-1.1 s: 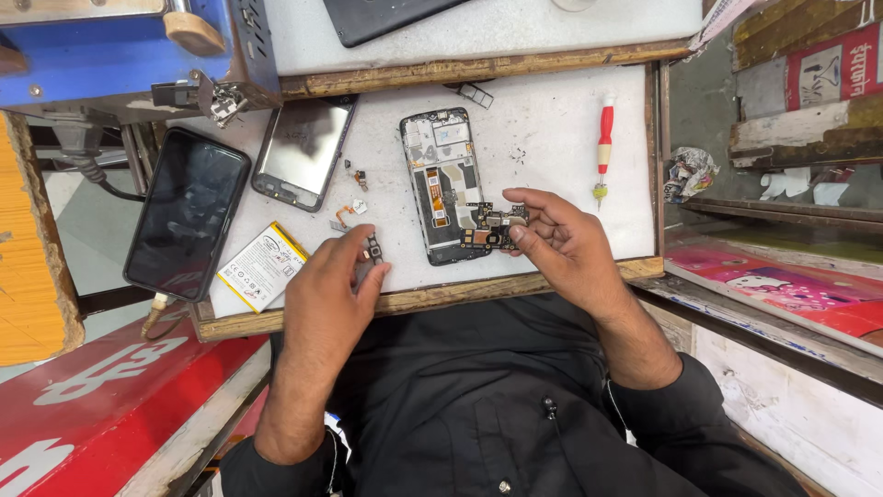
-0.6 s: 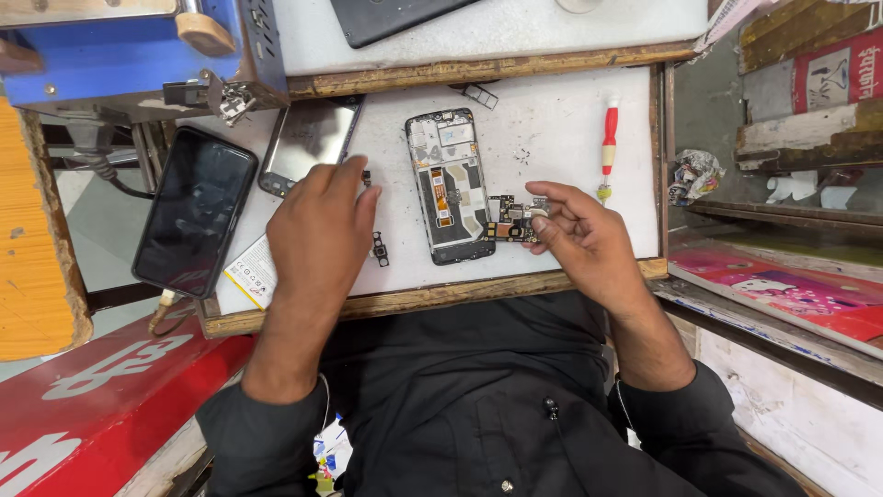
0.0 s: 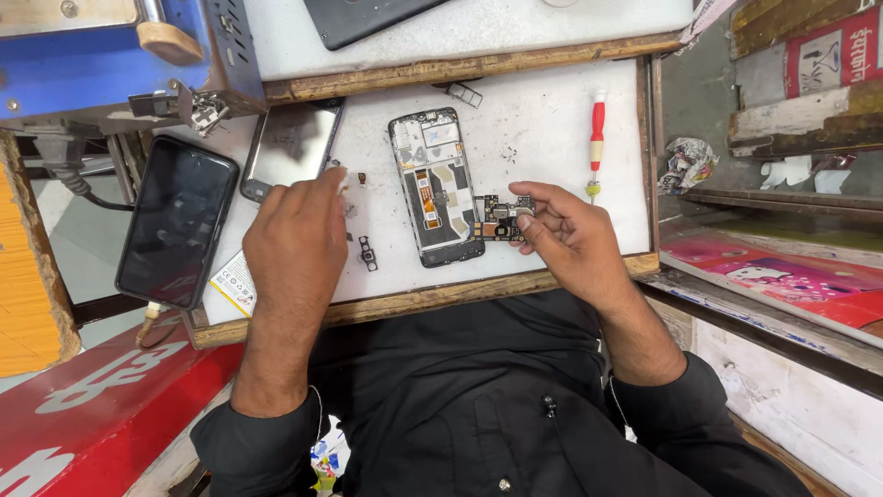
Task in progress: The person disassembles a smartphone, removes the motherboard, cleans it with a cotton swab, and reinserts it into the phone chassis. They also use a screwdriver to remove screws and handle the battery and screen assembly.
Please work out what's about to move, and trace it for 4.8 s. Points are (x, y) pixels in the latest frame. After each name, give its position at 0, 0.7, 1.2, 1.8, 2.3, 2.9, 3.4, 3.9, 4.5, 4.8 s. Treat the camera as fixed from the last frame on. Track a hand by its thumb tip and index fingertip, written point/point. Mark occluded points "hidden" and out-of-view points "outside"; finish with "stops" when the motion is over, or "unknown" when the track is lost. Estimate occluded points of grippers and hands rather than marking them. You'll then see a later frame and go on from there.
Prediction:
phone motherboard: (504, 218) (507, 218) (517, 220) (507, 228) (512, 231) (512, 234) (514, 235) (525, 228) (486, 246) (475, 251)
tiny camera module with orange flex connector: hidden (353, 199) (462, 259) (490, 245) (492, 247) (492, 249) hidden hidden hidden hidden
left hand: (345, 202)/(339, 173) (347, 207)/(341, 198) (446, 272)/(446, 256) (475, 255)/(475, 239) (476, 257)/(478, 242) (476, 260)/(478, 242) (460, 259)/(458, 238) (310, 261)/(303, 246) (455, 286)/(442, 247) (445, 278)/(433, 248)
right hand: (521, 222)/(512, 188) (523, 225)/(515, 190) (524, 234)/(523, 193) (513, 240)/(506, 208) (503, 246)/(505, 218) (503, 247)/(502, 219) (508, 241)/(510, 218) (516, 234)/(516, 209) (502, 248)/(491, 192) (497, 260)/(486, 197)

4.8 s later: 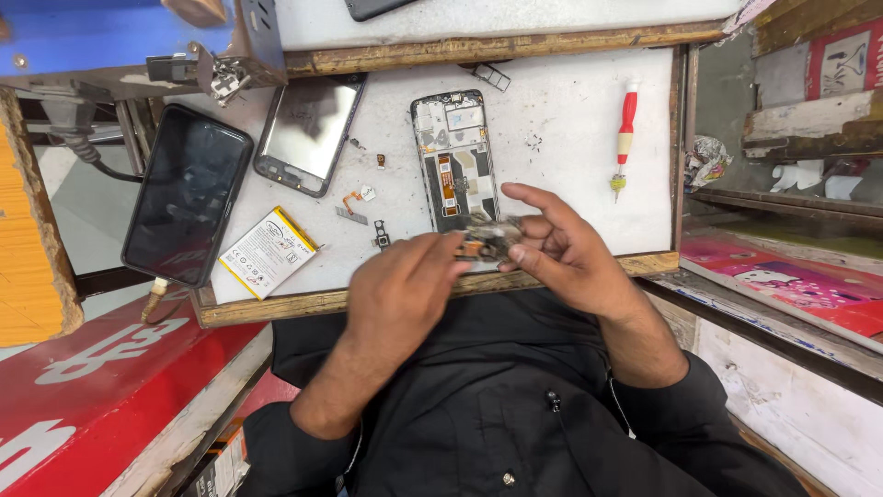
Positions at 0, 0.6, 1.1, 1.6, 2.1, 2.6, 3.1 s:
phone motherboard: (490, 240) (325, 153) (325, 153) (334, 147) (335, 162) (389, 170) (455, 134)
open phone chassis: (455, 164) (455, 164) (455, 164) (455, 164) (463, 184) stops
left hand: (460, 266)/(449, 235) (264, 207)/(207, 165) (234, 218)/(174, 173) (343, 182)/(320, 144) (350, 195)/(321, 162) (395, 207)/(377, 156) (436, 165)/(454, 97)
right hand: (513, 250)/(504, 185) (604, 207)/(597, 196) (586, 213)/(578, 201) (518, 236)/(510, 221) (498, 266)/(491, 249) (511, 245)/(504, 232) (492, 243)/(492, 222)

